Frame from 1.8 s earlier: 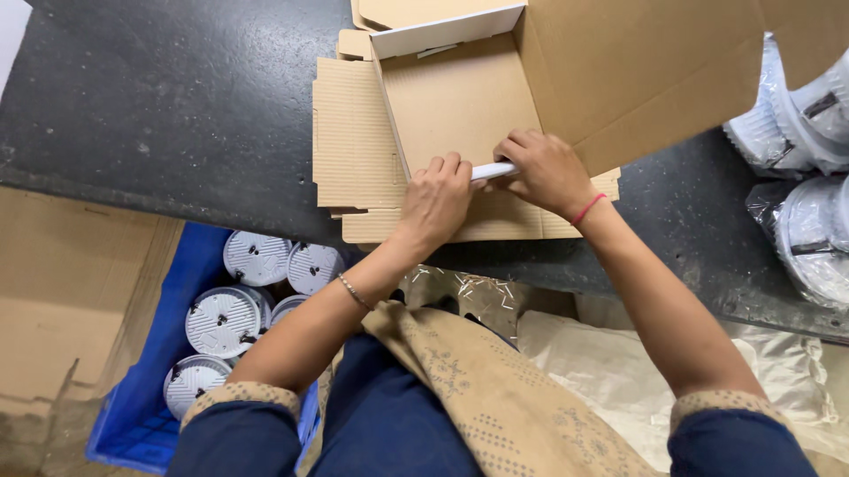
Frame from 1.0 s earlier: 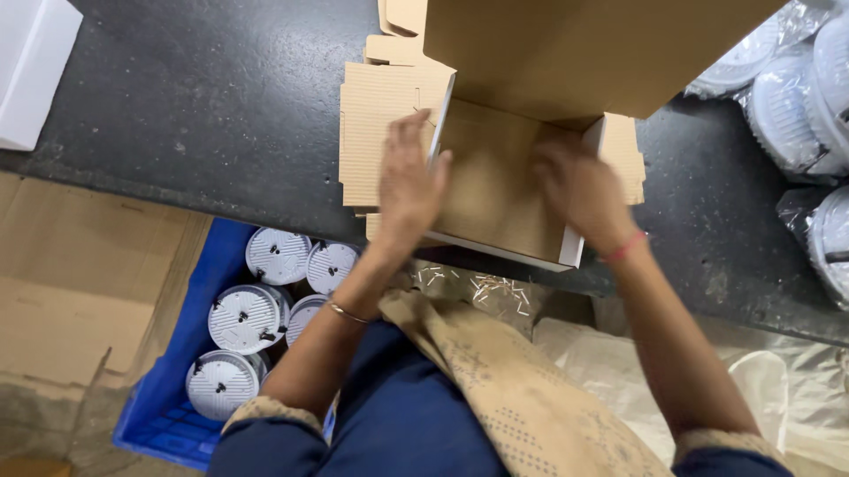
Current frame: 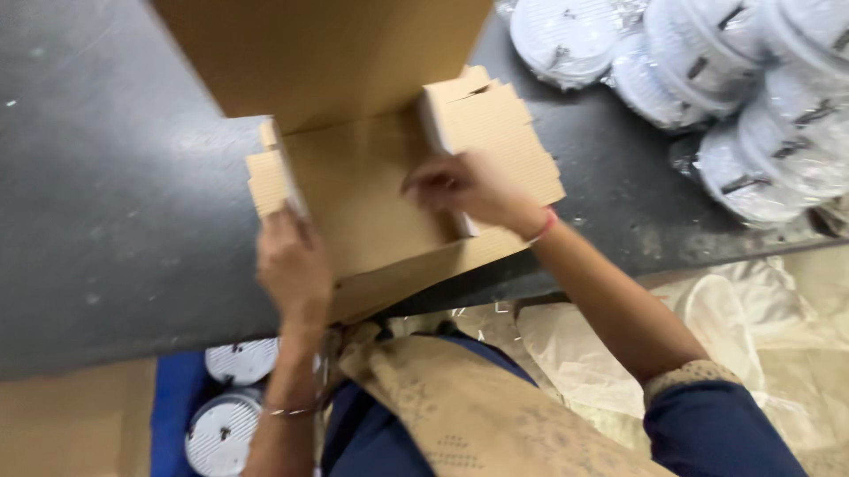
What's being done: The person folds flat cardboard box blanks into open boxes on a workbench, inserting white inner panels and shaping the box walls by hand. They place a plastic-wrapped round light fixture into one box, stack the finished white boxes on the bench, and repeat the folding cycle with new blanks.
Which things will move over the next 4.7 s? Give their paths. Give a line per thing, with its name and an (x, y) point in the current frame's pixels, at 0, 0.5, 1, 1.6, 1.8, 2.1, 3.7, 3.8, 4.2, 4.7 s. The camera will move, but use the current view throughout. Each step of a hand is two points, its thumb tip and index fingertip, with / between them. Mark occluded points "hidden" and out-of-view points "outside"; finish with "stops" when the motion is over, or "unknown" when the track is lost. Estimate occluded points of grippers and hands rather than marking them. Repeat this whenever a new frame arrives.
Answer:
white cardboard box: (371, 179) (367, 187) (383, 180) (392, 173) (392, 173) (392, 170) (398, 79) (396, 73) (399, 73) (395, 88)
plastic-wrapped round light fixture: (568, 27) (563, 25) (590, 88) (395, 190) (395, 190) (395, 190) hidden hidden hidden hidden
left hand: (305, 216)/(289, 203) (307, 223)/(283, 198) (322, 216)/(299, 192) (281, 136)/(215, 111) (274, 47)/(228, 23) (277, 31)/outside outside unknown
right hand: (431, 198)/(424, 192) (539, 78)/(549, 49) (582, 74)/(580, 41) (472, 135)/(470, 108) (497, 36)/(521, 4) (475, 53)/(479, 21) outside outside (525, 5)/outside (488, 84)/(519, 39)

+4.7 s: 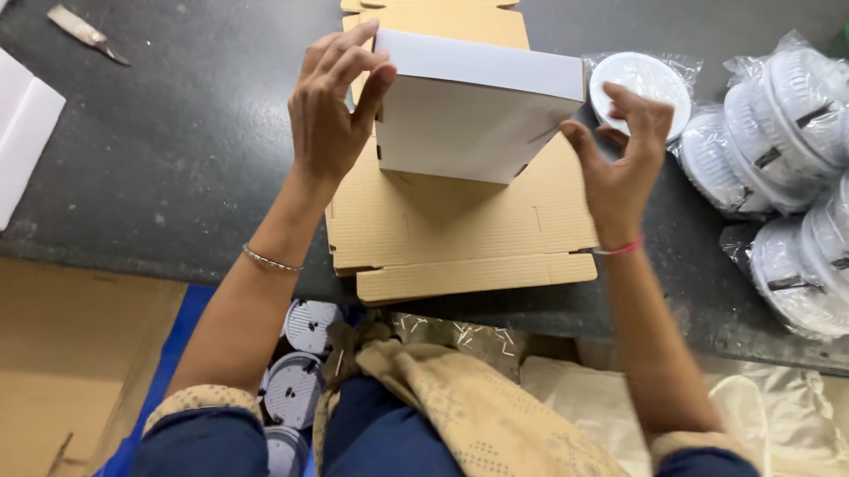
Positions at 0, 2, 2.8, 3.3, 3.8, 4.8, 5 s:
white cardboard box: (464, 215) (464, 215) (456, 186) (460, 192) (463, 197) (463, 196) (478, 191)
left hand: (393, 69)/(383, 67) outside unknown
right hand: (557, 122)/(596, 89) (449, 237)/(442, 232) (517, 164)/(525, 149) (413, 361)/(387, 331) (584, 222)/(598, 207) (481, 243)/(492, 215) (551, 175)/(534, 178)

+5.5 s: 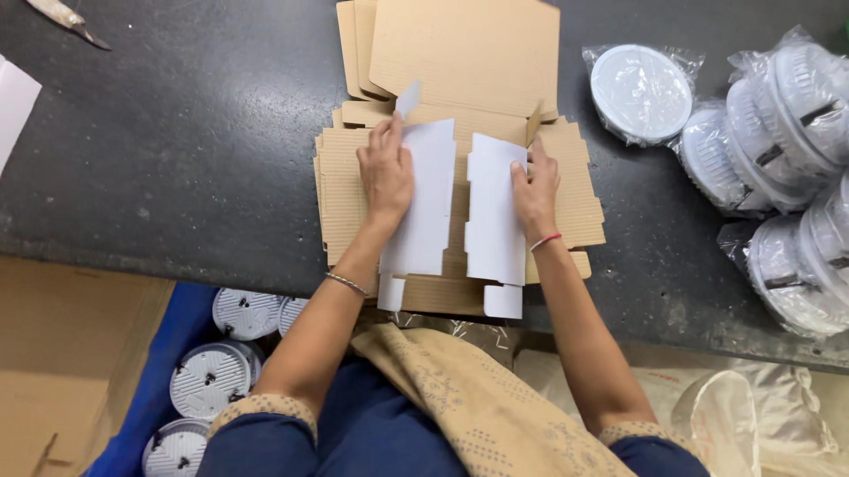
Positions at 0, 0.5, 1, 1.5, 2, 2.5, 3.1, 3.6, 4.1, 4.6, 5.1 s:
white cardboard box: (460, 192) (465, 205) (455, 199) (453, 204) (462, 186) (471, 182) (481, 195) (481, 199) (516, 168) (516, 160) (473, 160)
left hand: (406, 146)/(396, 115) (436, 133)/(428, 137) (332, 119)/(356, 121) (431, 327)/(424, 287) (404, 265)/(399, 223) (375, 64)/(406, 80) (411, 125)/(395, 110) (413, 153)/(393, 118) (445, 223)/(426, 213) (503, 229)/(479, 219) (371, 136)/(402, 103)
right hand: (513, 163)/(530, 131) (505, 135)/(507, 145) (600, 153)/(560, 158) (494, 331)/(498, 307) (488, 276)/(469, 263) (491, 265)/(477, 256) (471, 281)/(428, 254) (462, 283)/(459, 272) (517, 252)/(506, 223) (507, 235)/(513, 226) (535, 236)/(509, 208)

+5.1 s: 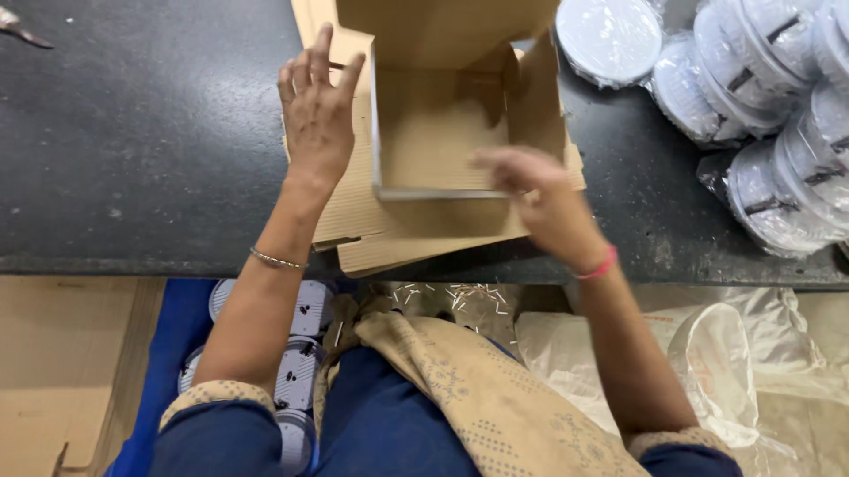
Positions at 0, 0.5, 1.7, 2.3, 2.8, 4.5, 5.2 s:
white cardboard box: (444, 119) (430, 114) (418, 104) (398, 131) (400, 135) (430, 127) (428, 136)
plastic-wrapped round light fixture: (609, 37) (609, 37) (609, 37) (609, 37) (598, 30) (427, 145) hidden
left hand: (338, 107)/(364, 68) (380, 165)/(388, 163) (447, 178)/(439, 172) (479, 183)/(463, 150) (412, 201)/(418, 195) (369, 33)/(344, 2) (382, 230)/(370, 171)
right hand: (513, 186)/(484, 161) (523, 178)/(522, 154) (484, 186)/(475, 150) (470, 160)/(472, 124) (573, 49)/(578, 34) (518, 25)/outside (499, 206)/(497, 149)

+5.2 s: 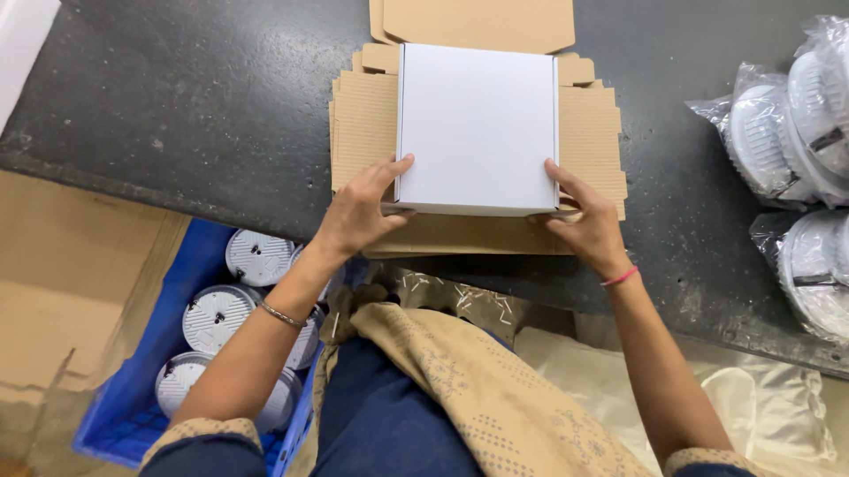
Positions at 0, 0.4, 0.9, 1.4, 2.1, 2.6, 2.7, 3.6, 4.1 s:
white cardboard box: (478, 129) (503, 55) (509, 37) (519, 37) (518, 41) (504, 48) (505, 47) (503, 84) (503, 84)
left hand: (410, 216)/(411, 154) (425, 0)/outside unknown
right hand: (535, 217)/(547, 158) (630, 40)/outside outside (661, 12)/outside (655, 14)/outside (621, 77)/(646, 58) (597, 77)/(642, 73) (550, 203)/(547, 196) (618, 146)/(535, 164)

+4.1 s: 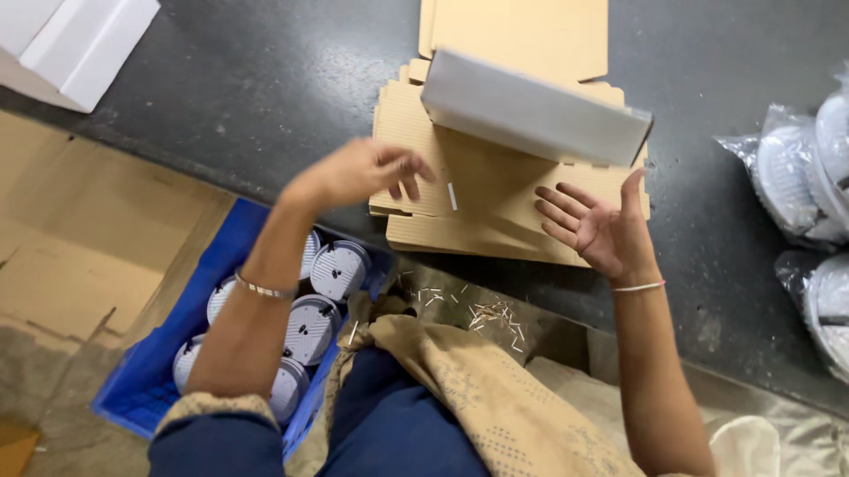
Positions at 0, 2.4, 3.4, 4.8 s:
left hand: (415, 161)/(426, 176) outside outside outside
right hand: (642, 170)/(560, 183) (347, 139)/(343, 143) (180, 44)/(167, 1) outside

